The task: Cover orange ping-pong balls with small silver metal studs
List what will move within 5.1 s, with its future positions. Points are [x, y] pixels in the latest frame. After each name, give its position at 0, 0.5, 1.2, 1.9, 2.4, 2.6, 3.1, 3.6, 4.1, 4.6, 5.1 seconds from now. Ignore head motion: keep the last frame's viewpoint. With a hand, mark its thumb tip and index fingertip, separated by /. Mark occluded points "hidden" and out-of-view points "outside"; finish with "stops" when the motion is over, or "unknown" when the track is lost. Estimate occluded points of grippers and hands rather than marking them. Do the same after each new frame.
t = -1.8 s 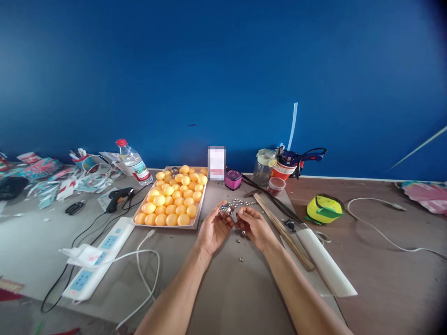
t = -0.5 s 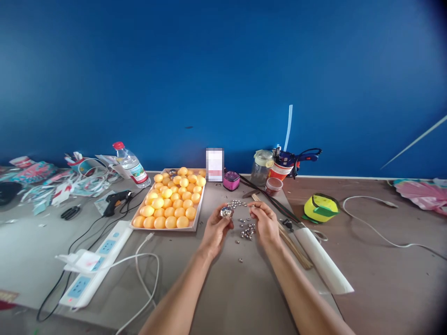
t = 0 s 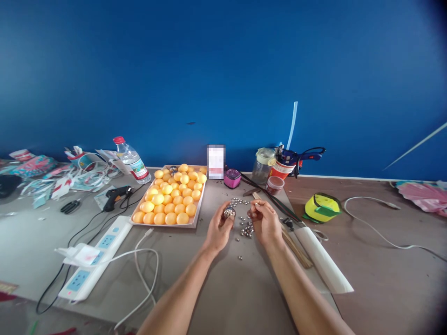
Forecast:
right hand: [255, 206]/[254, 204] [250, 206]/[250, 205] [239, 212]/[238, 211] [244, 208]/[242, 205] [238, 213]/[238, 211] [237, 215]/[236, 214] [236, 216]/[239, 215] [236, 216]/[240, 217] [238, 215]/[235, 210] [239, 216]/[238, 217] [245, 208]/[247, 208]

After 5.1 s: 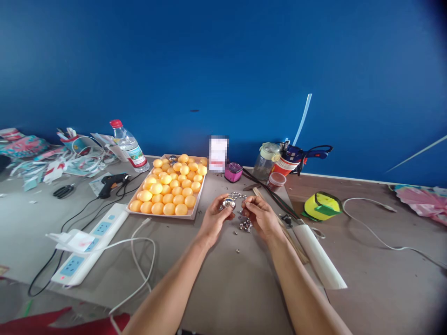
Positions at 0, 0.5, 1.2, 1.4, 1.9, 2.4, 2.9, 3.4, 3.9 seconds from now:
left hand: [233, 207]/[231, 197] [223, 199]/[227, 196] [220, 198]/[226, 199] [227, 206]/[225, 197] [234, 208]/[229, 200] [235, 210]/[225, 200] [236, 211]/[228, 201] [236, 213]/[231, 205] [235, 216]/[232, 209]
right hand: [246, 202]/[247, 203] [245, 202]/[245, 201] [245, 203]/[245, 202] [245, 204]/[245, 203] [244, 203]/[244, 201] [239, 206]/[239, 205] [235, 210]/[234, 209] [236, 211]/[237, 210] [235, 211]/[238, 211]

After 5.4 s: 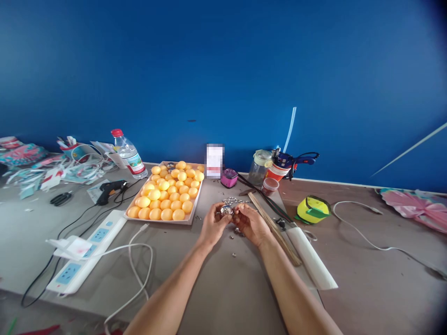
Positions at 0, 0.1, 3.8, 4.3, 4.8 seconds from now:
left hand: [232, 215]/[226, 206] [232, 214]/[227, 207] [222, 207]/[219, 203] [227, 210]/[221, 204] [229, 215]/[224, 205]
right hand: [239, 207]/[239, 211] [240, 206]/[240, 209] [245, 202]/[243, 200] [226, 205]/[222, 201] [229, 208]/[225, 205]

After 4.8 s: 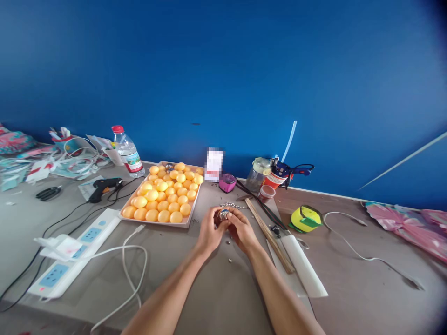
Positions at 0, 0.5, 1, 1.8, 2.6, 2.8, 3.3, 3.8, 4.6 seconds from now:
orange ping-pong ball partly covered in silver studs: [223, 216] [224, 217] [225, 215] [211, 208] [214, 211] [213, 209] [215, 206] [215, 206] [211, 207]
left hand: [227, 220]/[223, 210] [227, 221]/[224, 211] [228, 220]/[225, 207] [216, 211]/[210, 203] [218, 214]/[213, 202] [218, 213]/[213, 202] [212, 208]/[212, 199] [212, 207]/[214, 203] [206, 202]/[216, 207]
right hand: [229, 214]/[224, 210] [229, 216]/[225, 212] [233, 214]/[231, 209] [223, 219]/[223, 212] [229, 211]/[231, 200] [232, 215]/[233, 205] [232, 218]/[229, 214] [234, 215]/[232, 208] [235, 212]/[230, 214]

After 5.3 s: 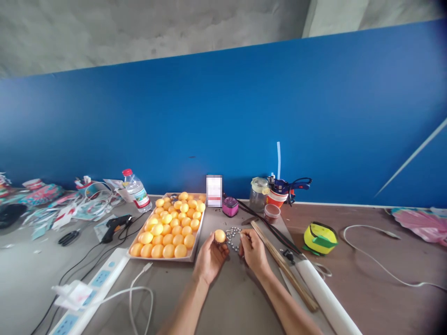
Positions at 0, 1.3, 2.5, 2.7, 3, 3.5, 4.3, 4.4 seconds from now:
left hand: [216, 232]/[221, 234] [217, 233]/[223, 237] [218, 234]/[228, 241] [218, 234]/[227, 241] [219, 235]/[227, 242] [220, 237]/[227, 245] [216, 233]/[225, 240] [215, 232]/[224, 237]
right hand: [241, 234]/[240, 237] [234, 241]/[232, 241] [230, 243]/[230, 244] [229, 244]/[230, 246] [230, 244]/[229, 246] [230, 244]/[231, 246] [236, 238]/[236, 241] [243, 237]/[240, 236]

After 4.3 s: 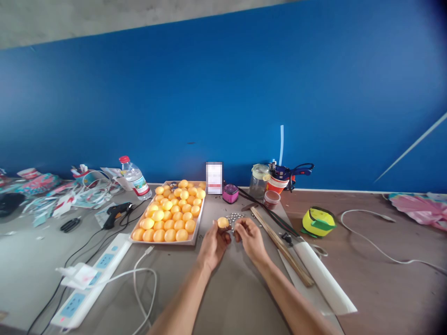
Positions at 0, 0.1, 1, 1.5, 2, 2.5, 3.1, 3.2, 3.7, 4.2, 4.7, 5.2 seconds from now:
left hand: [216, 219]/[225, 225] [215, 218]/[224, 223] [222, 222]/[224, 220] [221, 221]/[224, 221] [222, 221]/[225, 221] [223, 222]/[226, 222] [227, 224]/[230, 225] [227, 225]/[230, 226] [228, 225]/[231, 227] [230, 228]/[230, 228] [228, 225]/[233, 228] [222, 221]/[227, 224]
right hand: [236, 223]/[236, 226] [243, 222]/[240, 221] [238, 234]/[238, 232] [242, 227]/[239, 229] [240, 223]/[236, 225] [239, 223]/[238, 221] [234, 226]/[235, 228] [234, 226]/[236, 230] [234, 228]/[237, 234] [233, 229]/[236, 233] [241, 222]/[241, 227] [240, 231]/[239, 231]

